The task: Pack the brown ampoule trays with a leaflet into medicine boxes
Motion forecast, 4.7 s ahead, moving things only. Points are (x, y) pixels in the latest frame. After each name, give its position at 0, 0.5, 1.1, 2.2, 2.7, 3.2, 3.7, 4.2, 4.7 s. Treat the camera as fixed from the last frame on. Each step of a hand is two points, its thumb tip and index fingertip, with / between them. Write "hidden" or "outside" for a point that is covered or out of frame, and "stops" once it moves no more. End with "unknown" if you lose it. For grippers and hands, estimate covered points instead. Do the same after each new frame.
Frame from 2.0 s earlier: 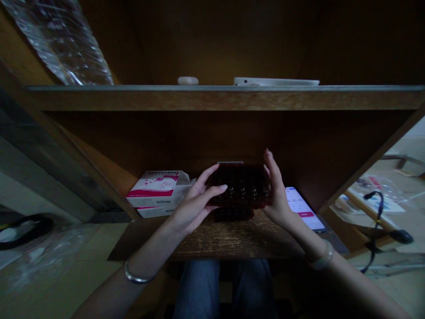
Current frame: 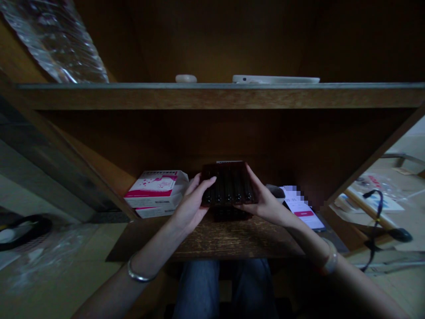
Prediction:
brown ampoule tray: (228, 184) (228, 188) (231, 183) (236, 182) (235, 187) (228, 180) (227, 185) (231, 194) (229, 191)
folded white leaflet: hidden hidden hidden hidden hidden (276, 195) (278, 193) (268, 186) (242, 192)
left hand: (216, 178)/(212, 173) (221, 182)/(213, 168) (217, 175)/(210, 163) (227, 180)/(217, 167) (237, 202)/(228, 182) (231, 188)/(226, 179) (230, 194)/(225, 183) (234, 198)/(228, 188) (233, 199)/(226, 186)
right hand: (235, 209)/(247, 163) (246, 179)/(240, 181) unknown

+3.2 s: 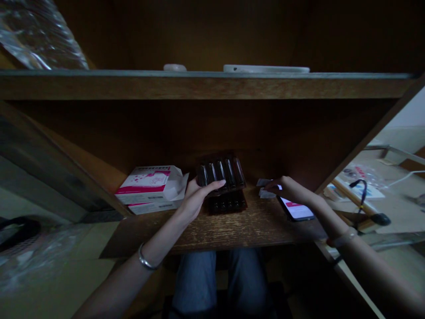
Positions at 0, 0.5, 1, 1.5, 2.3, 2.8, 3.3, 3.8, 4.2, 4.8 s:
brown ampoule tray: (221, 175) (220, 179) (224, 187) (223, 184) (228, 188) (235, 183) (242, 177) (238, 179) stops
folded white leaflet: (268, 188) (270, 186) (259, 178) (234, 185) (241, 192) (247, 187) (252, 183) (248, 188) (247, 188) (250, 185)
white and pink medicine box: (145, 183) (145, 183) (145, 183) (145, 183) (145, 183) (162, 184) (180, 186) (181, 181) (189, 184) (187, 186)
left hand: (224, 182)/(219, 173) (223, 188)/(218, 177) (227, 192)/(222, 182) (226, 192)/(220, 180) (220, 195)/(209, 173) unknown
right hand: (266, 191)/(266, 192) (272, 185)/(270, 183) (261, 176)/(253, 172) (236, 181)/(247, 155) (228, 191)/(227, 187) unknown

